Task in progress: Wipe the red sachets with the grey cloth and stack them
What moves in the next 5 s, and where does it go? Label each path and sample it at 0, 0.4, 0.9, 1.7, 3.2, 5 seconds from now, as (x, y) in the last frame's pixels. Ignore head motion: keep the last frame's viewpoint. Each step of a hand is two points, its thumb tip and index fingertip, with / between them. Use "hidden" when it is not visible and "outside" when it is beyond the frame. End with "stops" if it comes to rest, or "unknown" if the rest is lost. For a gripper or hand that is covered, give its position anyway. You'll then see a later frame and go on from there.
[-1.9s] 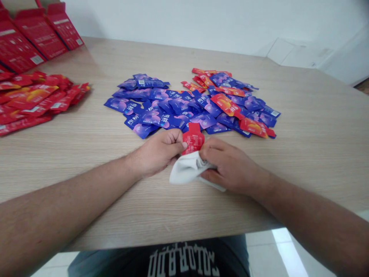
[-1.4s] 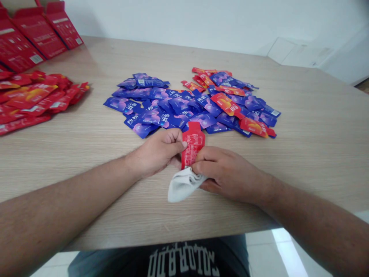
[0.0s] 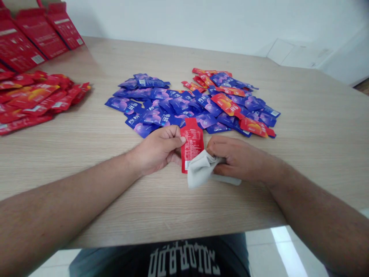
grey cloth: (202, 168) (190, 179) (191, 168) (195, 164) (207, 136) (213, 147)
red sachet: (192, 145) (195, 143) (196, 141) (196, 143) (195, 167) (45, 111)
left hand: (193, 142)/(184, 143) (196, 146)/(186, 148) (196, 147)/(186, 149) (198, 154)/(188, 154) (197, 159)/(190, 154) (46, 115)/(45, 113)
right hand: (208, 167)/(211, 164) (200, 174)/(203, 173) (202, 167)/(205, 166) (201, 162)/(206, 157) (205, 139)/(207, 135) (209, 144)/(215, 143)

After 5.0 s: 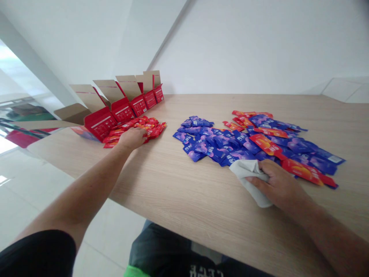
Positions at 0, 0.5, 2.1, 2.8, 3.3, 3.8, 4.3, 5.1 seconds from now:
grey cloth: (251, 178) (251, 179) (232, 180) (232, 179) (233, 180) (241, 179) (242, 178) (237, 183)
bunch of red sachets: (242, 122) (242, 122) (243, 117) (244, 118) (234, 110) (215, 134) (209, 140) (209, 140)
left hand: (147, 138)/(146, 137) (145, 126)/(139, 125) (242, 115)/(231, 111) (247, 111)/(243, 113) (234, 106)/(232, 103) (215, 130)/(212, 125) (206, 131)/(202, 123) (222, 128)/(230, 123)
right hand: (247, 175)/(255, 176) (248, 175)/(254, 174) (232, 182)/(237, 179) (232, 182)/(237, 179) (232, 181)/(239, 178) (240, 178)/(244, 175) (242, 177)/(245, 174) (238, 184)/(242, 179)

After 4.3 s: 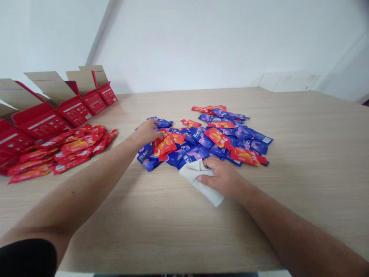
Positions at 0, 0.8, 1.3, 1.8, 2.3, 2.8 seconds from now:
red sachet: (191, 123) (194, 123) (191, 116) (199, 132) (203, 144) (203, 144)
left hand: (165, 133)/(160, 125) (184, 127)/(192, 121) (186, 119)/(184, 117) (195, 129)/(192, 129) (181, 128)/(181, 126) (157, 172)/(158, 173)
right hand: (200, 178)/(202, 173) (196, 186)/(200, 180) (195, 186)/(199, 180) (194, 186)/(196, 179) (202, 177)/(202, 166) (219, 113)/(218, 108)

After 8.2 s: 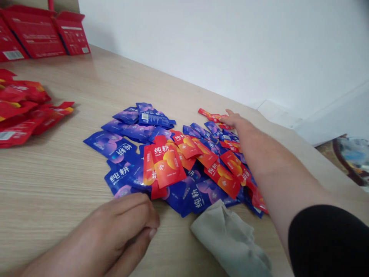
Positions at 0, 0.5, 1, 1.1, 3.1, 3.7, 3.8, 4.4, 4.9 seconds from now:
red sachet: (225, 126) (223, 125) (221, 123) (221, 124) (225, 157) stops

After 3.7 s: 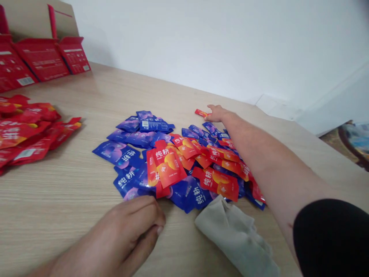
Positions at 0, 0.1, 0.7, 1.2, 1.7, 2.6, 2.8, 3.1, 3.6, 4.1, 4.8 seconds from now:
red sachet: hidden hidden hidden hidden hidden (217, 172) (209, 172) (208, 175) stops
red sachet: (202, 114) (202, 114) (202, 114) (202, 114) (202, 114) (202, 114) (202, 114) (202, 114) (203, 114) (209, 100) (187, 265)
left hand: (151, 227)/(158, 236) (152, 230)/(159, 238) (153, 229)/(158, 238) (156, 227)/(160, 238) (158, 225)/(160, 238) (159, 223)/(162, 231) (159, 224)/(162, 232) (159, 224)/(162, 234) (155, 231)/(161, 242) (157, 227)/(160, 238) (206, 245)/(195, 230)
right hand: (205, 119)/(208, 107) (204, 120)/(206, 111) (212, 119)/(214, 114) (213, 119)/(214, 115) (213, 116)/(215, 111) (220, 147)/(221, 149) (221, 148)/(221, 147) (226, 115)/(224, 114) (202, 118)/(202, 113) (211, 105)/(212, 104) (194, 256)/(192, 252)

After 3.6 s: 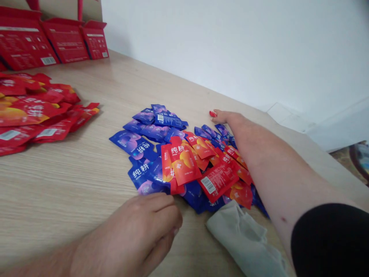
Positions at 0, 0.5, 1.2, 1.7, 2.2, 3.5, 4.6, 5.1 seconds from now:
grey cloth: (245, 241) (245, 241) (245, 241) (245, 241) (239, 230) (216, 227) (213, 222) (213, 214)
red sachet: (214, 115) (227, 101) (203, 276) (200, 243) (199, 240) hidden (204, 250) (208, 245)
left hand: (167, 226)/(173, 239) (170, 222)/(173, 234) (221, 248)/(207, 230) (208, 235)/(191, 218) (203, 230)/(190, 220) unknown
right hand: (212, 118)/(213, 114) (227, 106)/(227, 105) (208, 257)/(204, 253) (256, 228)/(245, 211) (242, 244)/(240, 203) (242, 249)/(222, 213) (234, 243)/(228, 234) (229, 235)/(224, 222)

